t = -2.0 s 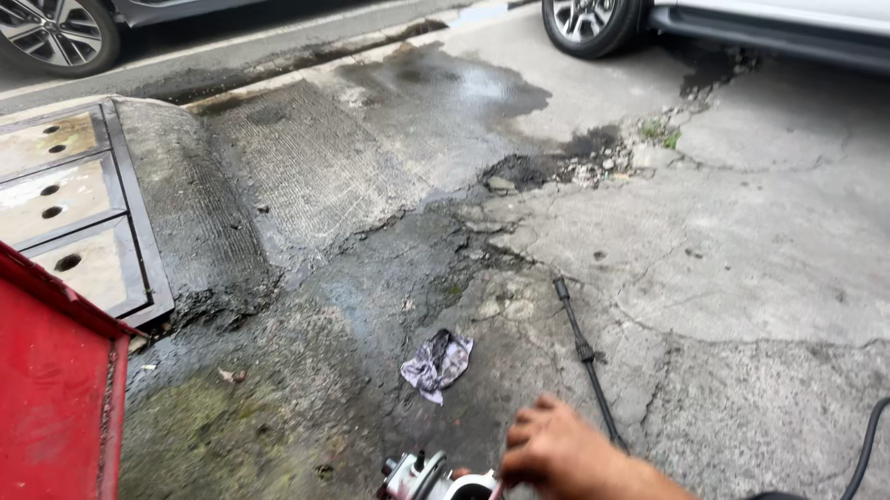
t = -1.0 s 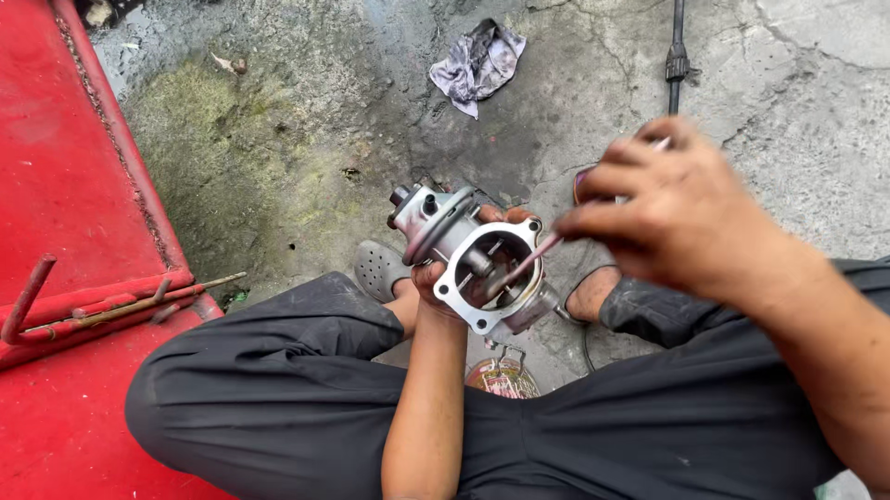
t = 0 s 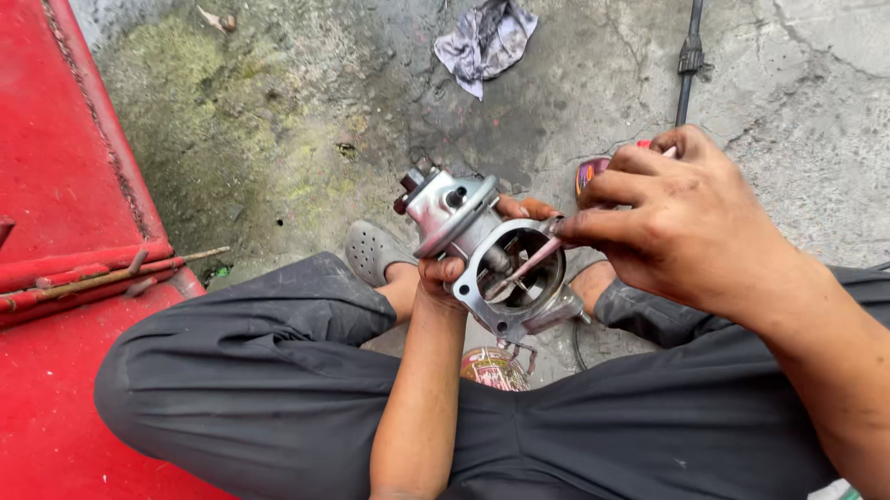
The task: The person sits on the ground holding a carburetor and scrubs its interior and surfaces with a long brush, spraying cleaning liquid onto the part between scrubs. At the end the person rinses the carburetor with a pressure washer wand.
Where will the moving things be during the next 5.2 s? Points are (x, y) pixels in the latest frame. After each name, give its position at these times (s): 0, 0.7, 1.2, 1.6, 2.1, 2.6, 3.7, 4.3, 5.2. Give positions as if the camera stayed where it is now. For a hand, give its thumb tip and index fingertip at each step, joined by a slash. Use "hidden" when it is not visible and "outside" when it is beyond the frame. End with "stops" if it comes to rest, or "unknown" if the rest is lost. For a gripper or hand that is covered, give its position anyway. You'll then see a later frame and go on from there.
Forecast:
silver metal carburetor: (481, 243) (482, 253) (479, 254) (474, 256) (469, 257) (465, 258) (444, 256) (441, 260) (438, 264)
pink toothbrush: (548, 249) (559, 251) (554, 253) (541, 264) (543, 255) (552, 236) (514, 253) (520, 248) (518, 260)
left hand: (455, 274)/(517, 208) (453, 283)/(515, 221) (458, 284)/(515, 231) (448, 285)/(508, 228) (444, 287)/(504, 229) (442, 284)/(500, 230) (422, 288)/(480, 232) (423, 291)/(478, 233) (425, 299)/(473, 236)
right hand: (631, 235)/(587, 219) (645, 237)/(603, 225) (610, 251)/(574, 231) (618, 253)/(582, 238) (588, 247)/(558, 230) (623, 244)/(584, 229) (567, 240)/(540, 224) (576, 251)/(544, 242) (559, 282)/(528, 253)

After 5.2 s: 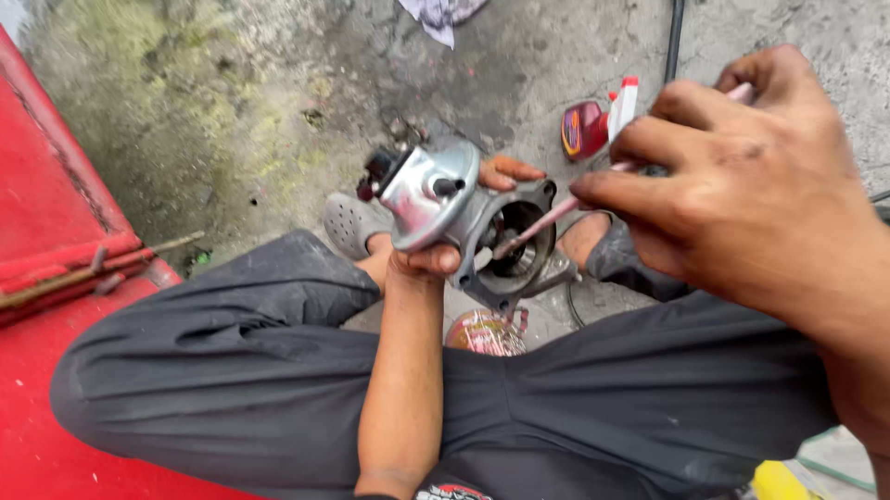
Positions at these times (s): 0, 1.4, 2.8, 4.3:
silver metal carburetor: (464, 219) (444, 196) (454, 197) (442, 189)
pink toothbrush: (563, 208) (532, 214) (514, 212) (521, 199)
left hand: (452, 264)/(505, 183) (443, 244)/(463, 157) (462, 242)/(487, 165) (468, 228)/(466, 151)
right hand: (617, 232)/(578, 198) (564, 245)/(567, 223) (590, 226)/(568, 202) (554, 237)/(558, 214)

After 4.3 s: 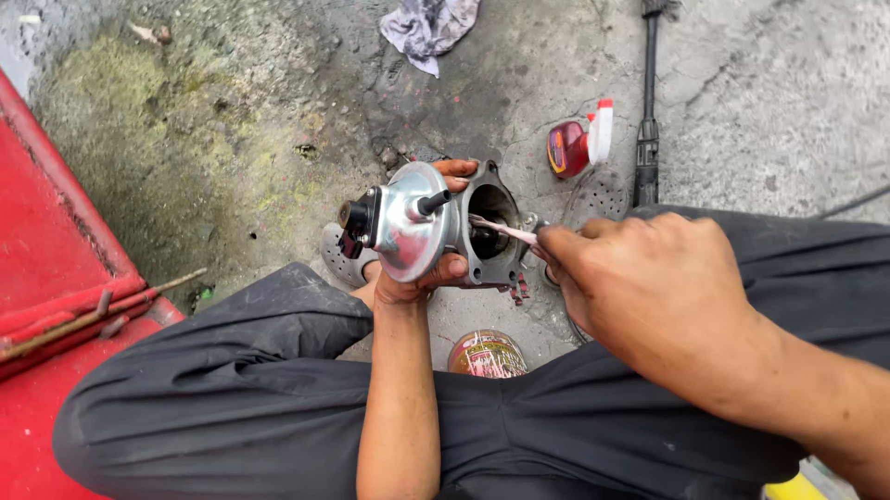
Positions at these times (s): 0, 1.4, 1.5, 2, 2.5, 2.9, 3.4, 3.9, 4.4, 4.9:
silver metal carburetor: (438, 228) (423, 235) (431, 241) (441, 246) (451, 227) (460, 218) (485, 213) (479, 182) (468, 196) (475, 186)
pink toothbrush: (523, 236) (494, 237) (516, 210) (508, 223) (575, 109) (515, 173) (547, 128) (577, 87) (523, 144) (519, 152)
left hand: (467, 268)/(462, 186) (400, 264)/(443, 194) (422, 265)/(469, 202) (421, 252)/(475, 201) (418, 235)/(479, 190) (429, 225)/(484, 177) (467, 209)/(505, 180) (462, 186)/(494, 147) (464, 202)/(488, 154) (485, 186)/(498, 145)
right hand: (562, 277)/(565, 250) (588, 254)/(545, 227) (589, 241)/(559, 203) (562, 205)/(537, 190) (545, 184)/(542, 177) (559, 176)/(540, 161) (547, 174)/(525, 170) (555, 150)/(520, 146) (565, 138)/(545, 139) (566, 141)/(545, 138)

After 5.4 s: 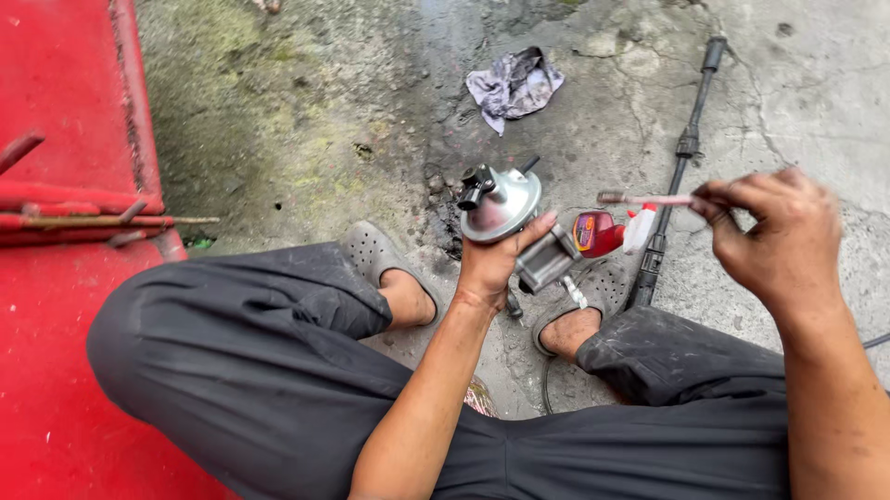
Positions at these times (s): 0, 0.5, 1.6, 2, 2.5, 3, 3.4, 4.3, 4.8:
silver metal carburetor: (512, 222) (513, 214) (421, 186) (422, 181) (418, 180) (468, 186) (472, 188) (508, 205) (505, 206)
pink toothbrush: (667, 200) (632, 237) (508, 253) (516, 249) (509, 255) stops
red spray bottle with white trigger head: (605, 232) (605, 232) (605, 232) (605, 232) (605, 232) (596, 223) (589, 309) (593, 334) (611, 316)
left hand: (552, 224)/(533, 195) (537, 231)/(499, 190) (486, 173)/(428, 135) (489, 171)/(432, 132) (481, 177)/(437, 143) (516, 188)/(446, 150) (519, 190)/(450, 153) (525, 221)/(507, 177) (521, 213)/(506, 173)
right hand: (686, 207)/(691, 199) (649, 254)/(654, 238) (500, 264)/(504, 264) (508, 260)/(502, 260) (502, 258)/(523, 255) (577, 184)/(607, 155) (544, 259)/(555, 259) (539, 275)/(554, 271) (562, 260)/(576, 263)

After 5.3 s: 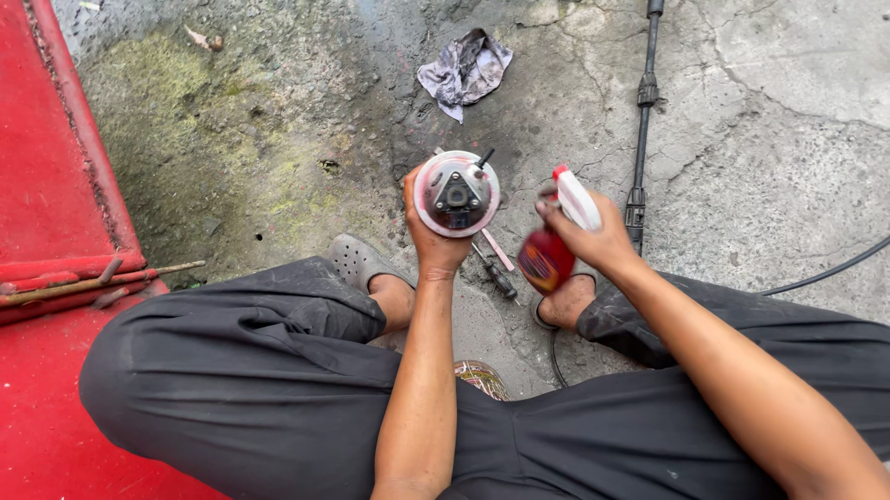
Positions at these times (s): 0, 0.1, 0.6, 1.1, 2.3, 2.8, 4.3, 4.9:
silver metal carburetor: (456, 194) (452, 191) (435, 192) (432, 200) (409, 191) (415, 191) (438, 209) (447, 209)
pink toothbrush: (496, 249) (496, 249) (496, 249) (488, 237) (490, 190) (489, 228) (505, 236) (504, 235)
red spray bottle with white trigger head: (555, 243) (543, 222) (556, 198) stops
left hand: (492, 193)/(440, 148) (494, 189)/(437, 142) (477, 189)/(417, 136) (475, 197)/(412, 153) (459, 195)/(415, 166) (462, 194)/(418, 165) (473, 227)/(456, 194) (488, 231)/(464, 190)
right hand: (528, 206)/(533, 196) (525, 183)/(538, 166) (528, 183)/(558, 157) (488, 248)/(499, 239) (506, 249)/(493, 214) (494, 259)/(488, 221) (500, 265)/(491, 233) (507, 269)/(503, 238)

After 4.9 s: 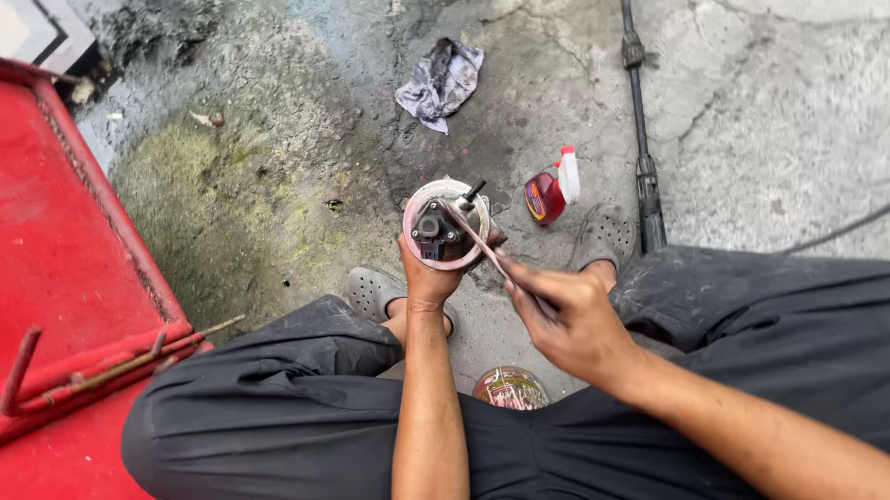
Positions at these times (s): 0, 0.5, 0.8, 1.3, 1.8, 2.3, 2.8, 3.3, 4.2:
silver metal carburetor: (445, 225) (455, 220) (457, 219) (452, 218) (474, 224) (501, 228) (524, 243) (522, 247) (544, 269)
pink toothbrush: (485, 249) (480, 219) (495, 224) (503, 241) (515, 210) (562, 189) (557, 210) (568, 231) (562, 228)
left hand: (490, 238)/(458, 203) (487, 229)/(448, 194) (482, 229)/(440, 199) (476, 224)/(442, 194) (487, 232)/(470, 195) (512, 242)/(504, 206) (525, 257)/(521, 215) (522, 260)/(519, 211) (538, 291)/(541, 245)
right hand: (507, 277)/(496, 246) (512, 271)/(497, 235) (535, 285)/(518, 249) (526, 275)/(512, 243) (562, 247)/(544, 221) (606, 219)/(568, 195) (621, 220)/(575, 210) (641, 219)/(590, 215) (625, 221)/(566, 225)

